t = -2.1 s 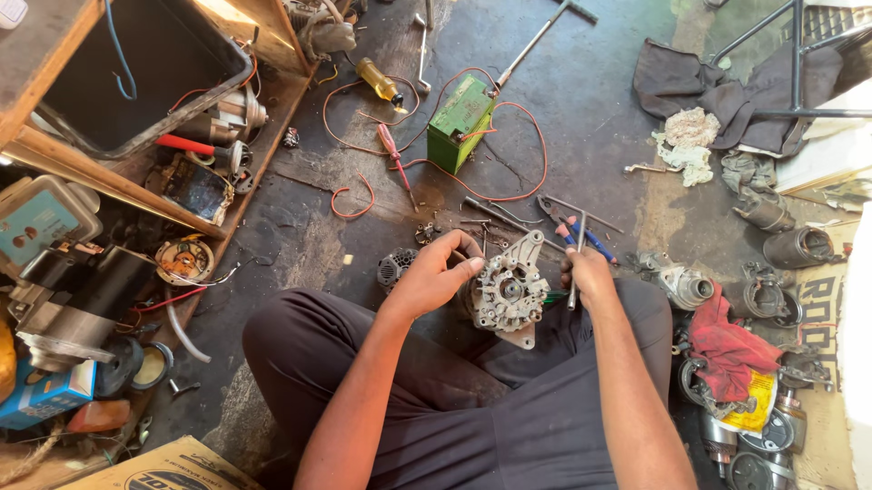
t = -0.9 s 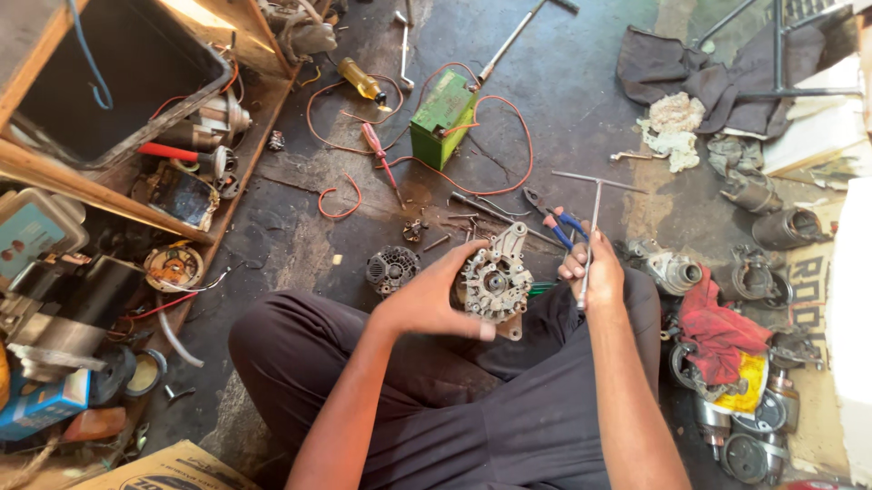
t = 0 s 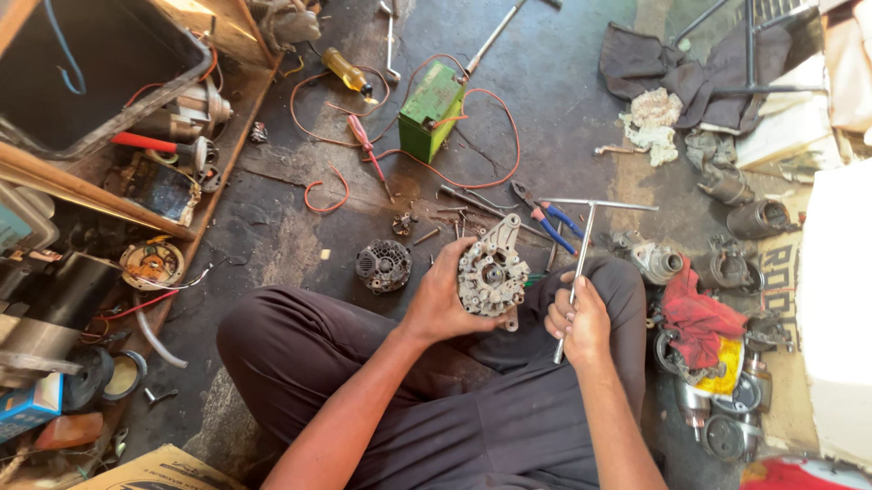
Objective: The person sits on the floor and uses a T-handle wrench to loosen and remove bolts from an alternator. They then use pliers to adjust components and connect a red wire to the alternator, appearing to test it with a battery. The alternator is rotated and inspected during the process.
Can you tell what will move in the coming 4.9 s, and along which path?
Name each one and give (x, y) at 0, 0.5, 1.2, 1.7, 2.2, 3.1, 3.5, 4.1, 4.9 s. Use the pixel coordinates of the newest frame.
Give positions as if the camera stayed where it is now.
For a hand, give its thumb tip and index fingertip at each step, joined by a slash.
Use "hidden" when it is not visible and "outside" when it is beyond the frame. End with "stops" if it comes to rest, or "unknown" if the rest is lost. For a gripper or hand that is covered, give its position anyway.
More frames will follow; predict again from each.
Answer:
alternator rear housing with stator: (492, 275) (478, 251) (474, 248) (478, 259) (487, 266) (492, 269) (489, 275) (486, 274) (495, 276)
silver T-handle wrench: (578, 272) (603, 281) (573, 351) (626, 377) (569, 366) (569, 372) (621, 390) (628, 389) (567, 375)
left hand: (506, 314)/(474, 238) (501, 287)/(453, 217) (499, 284)/(443, 211) (502, 294)/(448, 219) (506, 306)/(458, 227) (510, 312)/(466, 231) (509, 315)/(463, 233) (509, 316)/(458, 232) (510, 317)/(469, 235)
right hand: (583, 279)/(563, 281) (604, 336)/(583, 336) (587, 416)/(586, 415) (625, 437)/(618, 424) (585, 427)/(581, 429) (585, 431)/(582, 431) (616, 445)/(605, 438) (623, 448)/(614, 444) (585, 440)/(581, 438)

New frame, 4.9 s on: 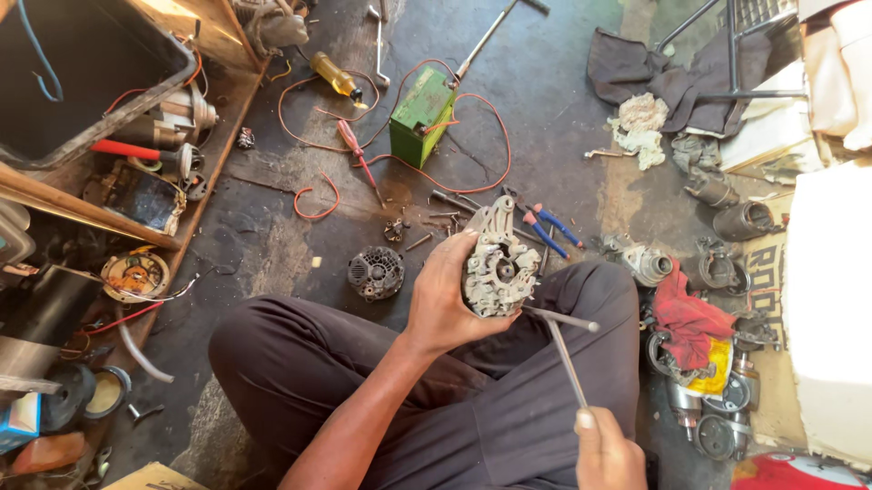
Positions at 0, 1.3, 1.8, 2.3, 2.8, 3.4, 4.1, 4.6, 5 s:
alternator rear housing with stator: (499, 271) (497, 276) (488, 269) (485, 263) (491, 269) (480, 260) (486, 274) (492, 279) (496, 280)
silver T-handle wrench: (567, 365) (606, 394) (564, 381) (563, 386) (589, 397) (567, 381) (663, 337) (669, 331) (647, 345)
left hand: (514, 310)/(474, 233) (515, 314)/(473, 236) (510, 310)/(464, 232) (506, 303)/(454, 228) (511, 309)/(466, 232) (503, 300)/(450, 226) (509, 318)/(459, 236) (512, 324)/(467, 240) (514, 321)/(471, 241)
right hand: (587, 426)/(583, 425) (597, 432)/(588, 439) (584, 435)/(575, 443) (581, 439)/(583, 434) (584, 439)/(579, 441) (598, 441)/(593, 448) (662, 399)/(641, 397) (659, 392)/(642, 405) (671, 395)/(651, 400)

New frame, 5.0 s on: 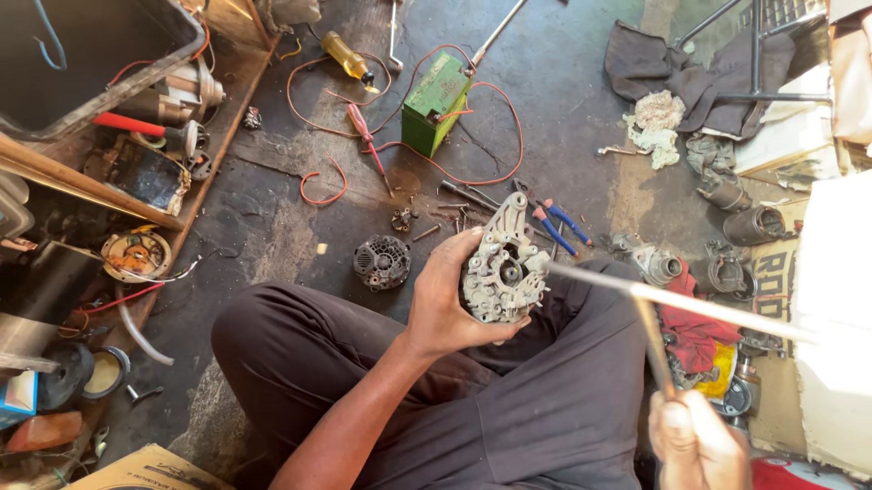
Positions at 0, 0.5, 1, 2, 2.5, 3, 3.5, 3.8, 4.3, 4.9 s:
alternator rear housing with stator: (504, 275) (507, 277) (497, 267) (483, 245) (504, 268) (509, 281) (502, 326) (504, 336) (505, 298) (508, 302)
alternator front housing with rotor: hidden hidden hidden (512, 282) (552, 297) (564, 294) (547, 302) (543, 300) (514, 252) (508, 251)
silver T-handle wrench: (655, 347) (643, 348) (645, 325) (612, 271) stops
blue-handled pliers: (545, 212) (545, 212) (545, 212) (545, 212) (545, 212) (545, 212) (545, 212) (545, 212) (547, 214) (583, 202)
left hand: (520, 317)/(481, 233) (520, 319)/(481, 233) (516, 308)/(468, 228) (496, 286)/(458, 217) (489, 321)/(484, 232) (501, 323)/(485, 238) (480, 282)/(505, 284) (485, 284)/(514, 312) (467, 263)/(525, 284) (471, 259)/(519, 271)
right hand: (676, 398)/(653, 402) (658, 406)/(649, 401) (662, 384)/(638, 395) (490, 290)/(512, 251) (546, 311)/(541, 258) (566, 300)/(561, 233) (558, 310)/(523, 254) (540, 301)/(517, 259) (539, 217)/(573, 189) (582, 217)/(579, 216)

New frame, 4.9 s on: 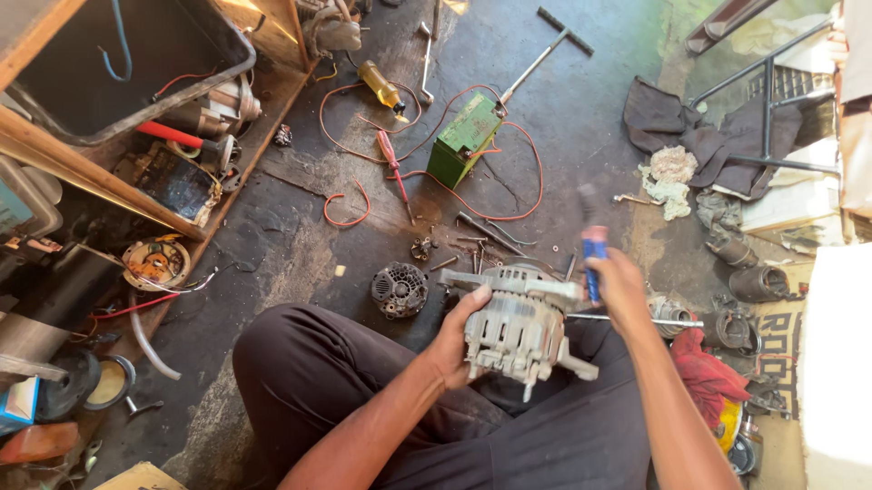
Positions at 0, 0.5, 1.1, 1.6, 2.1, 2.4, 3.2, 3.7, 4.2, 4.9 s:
alternator rear housing with stator: (515, 336) (507, 325) (510, 316) (511, 318) (515, 319) (514, 326) stops
alternator front housing with rotor: (519, 284) (509, 270) (514, 264) (515, 263) (521, 265) (521, 271) (519, 269) (520, 275) (523, 271) (526, 269)
blue-handled pliers: (594, 242) (569, 319) (630, 408) (592, 314) (633, 364) (600, 241) (590, 329) (598, 372) (612, 398) (601, 342)
left hand: (482, 290)/(527, 306) (477, 275)/(525, 293) (479, 267)/(530, 283) (481, 270)/(532, 290) (488, 277)/(529, 291) (487, 286)/(526, 297) (483, 284)/(527, 295) (485, 290)/(527, 299) (486, 285)/(531, 297) (487, 283)/(532, 299)
right hand: (591, 256)/(588, 255) (589, 355)/(599, 331) (613, 374)/(622, 357) (614, 350)/(625, 335) (642, 355)/(644, 333) (606, 255)/(614, 266) (600, 360)/(610, 343) (605, 384)/(620, 371) (604, 395)/(627, 384) (615, 368)/(623, 351)

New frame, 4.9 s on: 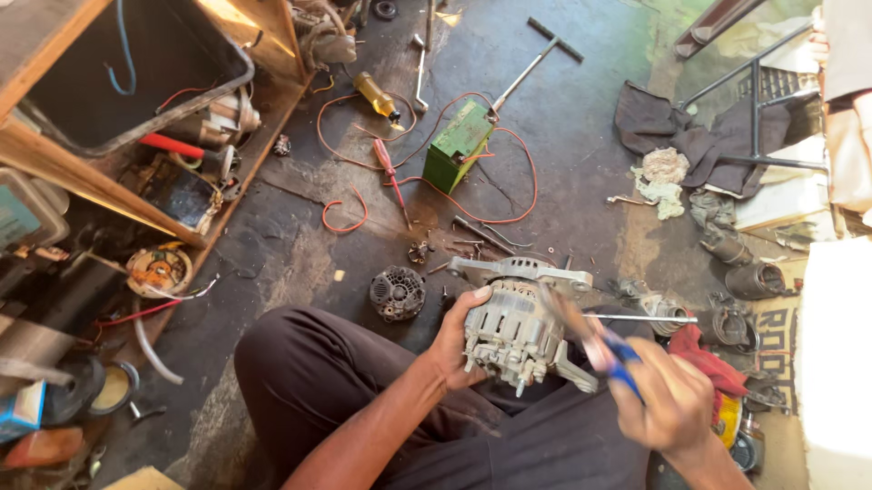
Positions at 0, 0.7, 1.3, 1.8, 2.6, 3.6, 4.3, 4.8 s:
alternator rear housing with stator: (512, 333) (514, 330) (508, 324) (510, 319) stops
alternator front housing with rotor: (522, 274) (523, 270) (519, 265) (521, 261) stops
blue-handled pliers: (598, 344) (592, 318) (603, 352) (601, 352) (617, 373) (609, 369) (598, 328) (602, 340)
left hand: (483, 289)/(529, 303) (480, 287)/(531, 306) (476, 283)/(523, 294) (478, 278)/(531, 295) (475, 276)/(534, 294) (467, 272)/(531, 291) stops
right hand: (613, 371)/(621, 353) (603, 351)/(616, 348) (609, 369)/(621, 361) (607, 365)/(619, 361) (615, 375)/(624, 365) (611, 363)/(613, 355) (606, 345)/(607, 329) (608, 353)/(609, 340)

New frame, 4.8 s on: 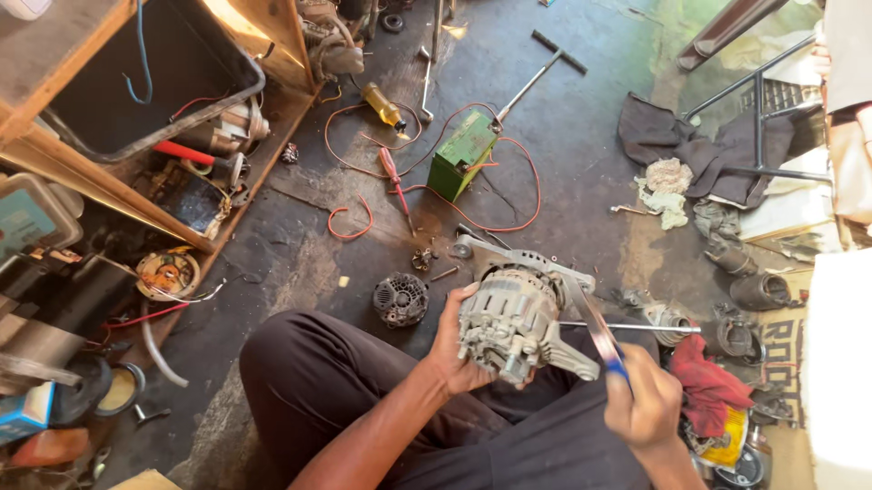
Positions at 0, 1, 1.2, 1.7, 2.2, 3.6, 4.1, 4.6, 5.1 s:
alternator rear housing with stator: (510, 324) (506, 318) (509, 320) (503, 319) (501, 333) (515, 410) (438, 264) (430, 255) (455, 252)
alternator front housing with rotor: (526, 265) (523, 260) (525, 260) (519, 258) (521, 271) (561, 341) (568, 366) (513, 344) (509, 344)
blue-handled pliers: (608, 351) (596, 327) (592, 325) (590, 322) (598, 338) (525, 278) stops
left hand: (472, 279)/(539, 307) (467, 280)/(533, 301) (466, 283)/(534, 307) (461, 278)/(533, 310) (464, 288)/(531, 319) (518, 373)/(519, 337) (448, 265)/(422, 233) (451, 270)/(412, 223) (479, 279)/(480, 267)
right hand: (614, 365)/(615, 351) (608, 350)/(615, 345) (607, 358)/(613, 349) (598, 350)/(604, 343) (621, 362)/(614, 356) (588, 318)/(562, 306) (615, 351)/(546, 326) (553, 327)/(487, 318) (554, 331)/(496, 317)

